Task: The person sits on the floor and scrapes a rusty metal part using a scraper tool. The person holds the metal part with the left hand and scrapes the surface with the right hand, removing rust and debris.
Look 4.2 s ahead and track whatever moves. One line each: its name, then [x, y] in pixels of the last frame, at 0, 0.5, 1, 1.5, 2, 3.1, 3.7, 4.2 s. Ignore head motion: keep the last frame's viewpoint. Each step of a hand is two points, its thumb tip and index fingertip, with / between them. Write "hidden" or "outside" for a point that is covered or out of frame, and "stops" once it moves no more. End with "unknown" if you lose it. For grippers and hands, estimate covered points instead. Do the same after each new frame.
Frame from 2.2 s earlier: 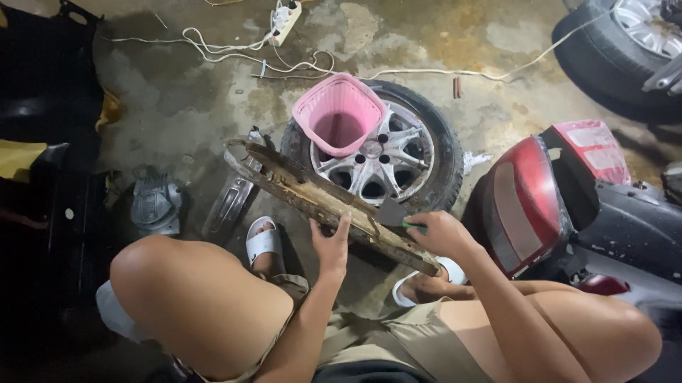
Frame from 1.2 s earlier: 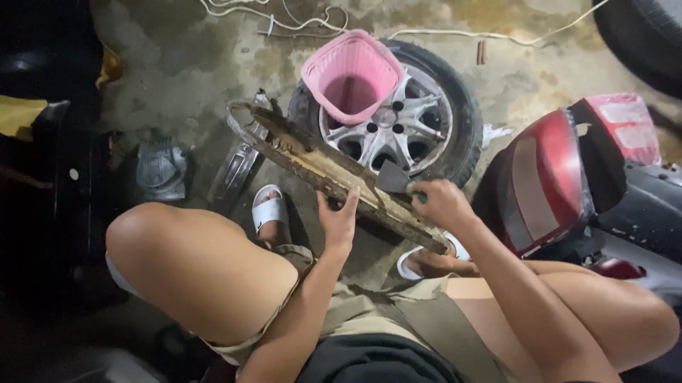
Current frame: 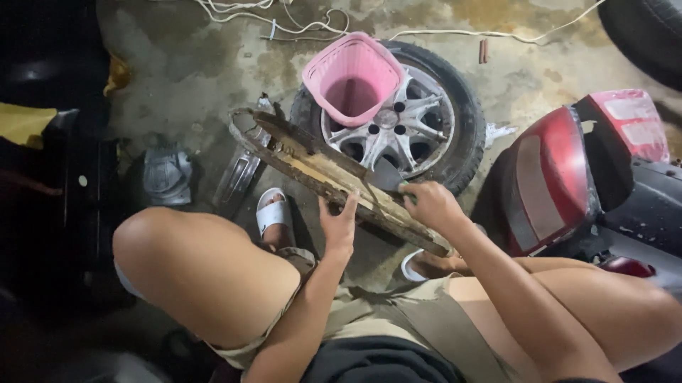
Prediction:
green-handled metal scraper: [401, 185] [408, 190] [439, 172] [431, 195] [432, 201] [430, 167] [418, 193] [416, 187]
right hand: [407, 198]/[403, 191] [412, 205]/[411, 197] [453, 175]/[450, 163] [432, 201]/[430, 197] [440, 210]/[440, 209] [436, 171]/[444, 150] [393, 172]/[400, 156] [442, 206]/[444, 199]

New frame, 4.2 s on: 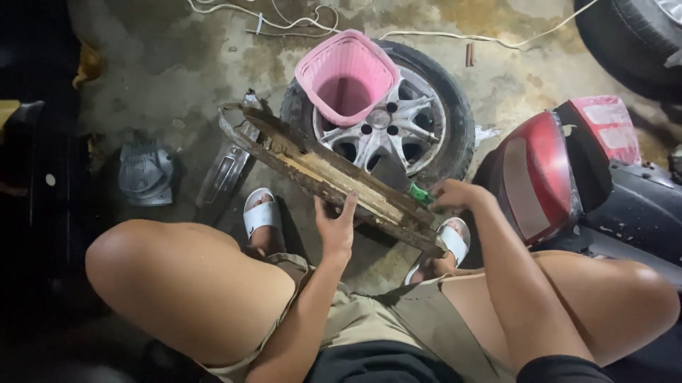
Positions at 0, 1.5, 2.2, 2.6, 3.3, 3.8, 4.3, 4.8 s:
long rusty metal chain cover: [327, 178] [329, 183] [326, 180] [330, 180] [338, 181] [344, 185] stops
green-handled metal scraper: [409, 187] [379, 156] [381, 154] [370, 166] [436, 132] [514, 142] [465, 156] [417, 191]
left hand: [358, 192]/[317, 198] [359, 205]/[323, 202] [356, 198]/[321, 198] [356, 198]/[316, 198] [356, 193]/[314, 194] [360, 183]/[321, 185] [357, 191]/[318, 190] [349, 193]/[318, 198]
right hand: [434, 207]/[435, 200] [355, 135]/[362, 143] [354, 139]/[359, 139] [347, 155]/[349, 146] [436, 103]/[434, 103] [553, 136]/[550, 149] [466, 176]/[451, 162] [415, 209]/[420, 191]

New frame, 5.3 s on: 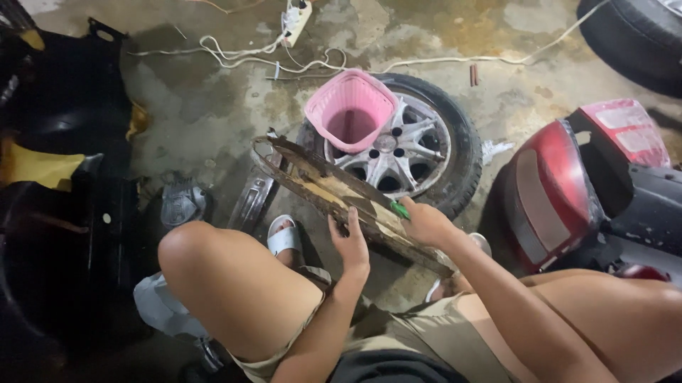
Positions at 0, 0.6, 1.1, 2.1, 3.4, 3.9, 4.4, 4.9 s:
green-handled metal scraper: [395, 206] [371, 189] [405, 207] [397, 205] [400, 208] [398, 208] [404, 202] [399, 201]
right hand: [403, 221]/[402, 203] [376, 202]/[373, 185] [404, 222]/[409, 203] [405, 219]/[398, 205] [407, 222]/[404, 216] [404, 223]/[400, 217] [410, 214]/[405, 207] [404, 209]/[398, 202]

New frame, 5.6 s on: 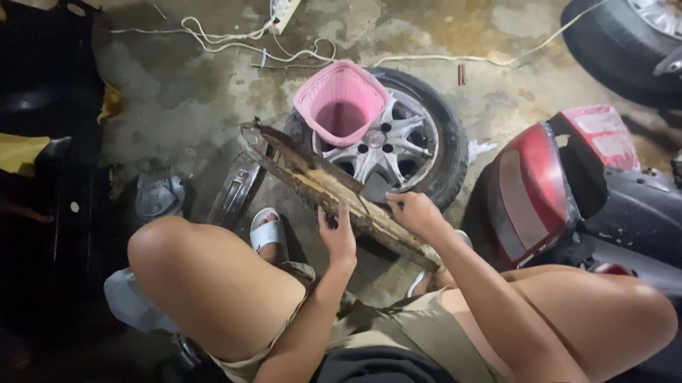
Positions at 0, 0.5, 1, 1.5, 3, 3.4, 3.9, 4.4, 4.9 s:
green-handled metal scraper: [388, 197] [422, 195] [406, 202] [387, 208] [419, 204] [419, 203] [406, 212] [401, 211] [384, 201]
right hand: [393, 208]/[387, 203] [423, 196]/[420, 193] [407, 212]/[397, 200] [388, 214]/[393, 213] [424, 216]/[417, 197] [424, 213]/[418, 199] [410, 220]/[407, 210] [406, 223]/[405, 209] [388, 215]/[387, 201]

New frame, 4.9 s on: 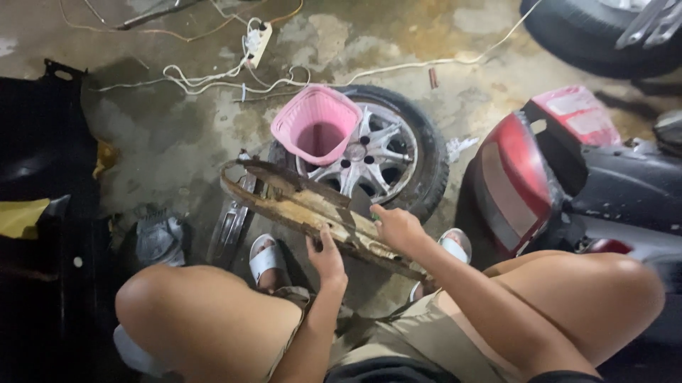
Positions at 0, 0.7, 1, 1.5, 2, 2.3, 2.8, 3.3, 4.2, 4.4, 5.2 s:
green-handled metal scraper: [372, 212] [389, 218] [390, 219] [387, 222] [393, 217] [394, 219] [390, 218] [393, 223] stops
right hand: [378, 225]/[375, 210] [396, 230]/[392, 213] [397, 231]/[393, 214] [396, 235]/[390, 220] [399, 226]/[393, 215] [399, 232]/[397, 218] [395, 230]/[392, 217] [398, 237]/[394, 222] [401, 239]/[396, 222] stops

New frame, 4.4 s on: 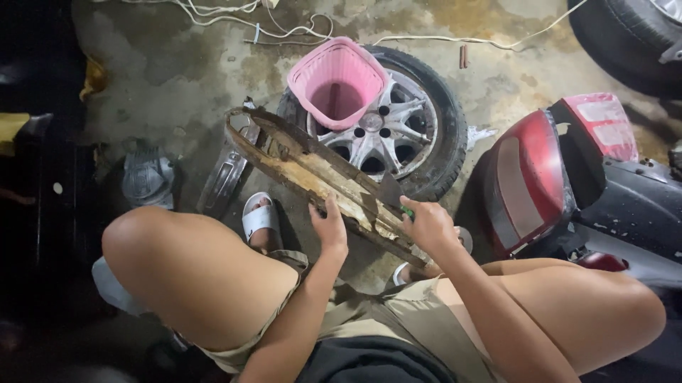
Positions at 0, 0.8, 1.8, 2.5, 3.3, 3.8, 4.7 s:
long rusty metal chain cover: [326, 187] [326, 186] [331, 186] [330, 186] [341, 189] [347, 183] [346, 180]
green-handled metal scraper: [402, 206] [403, 206] [408, 202] [398, 196] [408, 205] [424, 186] [417, 199]
left hand: [331, 194]/[311, 206] [332, 191]/[312, 205] [339, 189]/[314, 204] [341, 191]/[314, 204] [342, 193]/[322, 202] [346, 198]/[329, 210] [356, 210]/[338, 218]
right hand: [406, 218]/[401, 200] [409, 218]/[404, 200] [409, 214]/[408, 197] [402, 206]/[399, 193] [411, 221]/[411, 204] [435, 203]/[424, 185] [424, 211]/[419, 197]

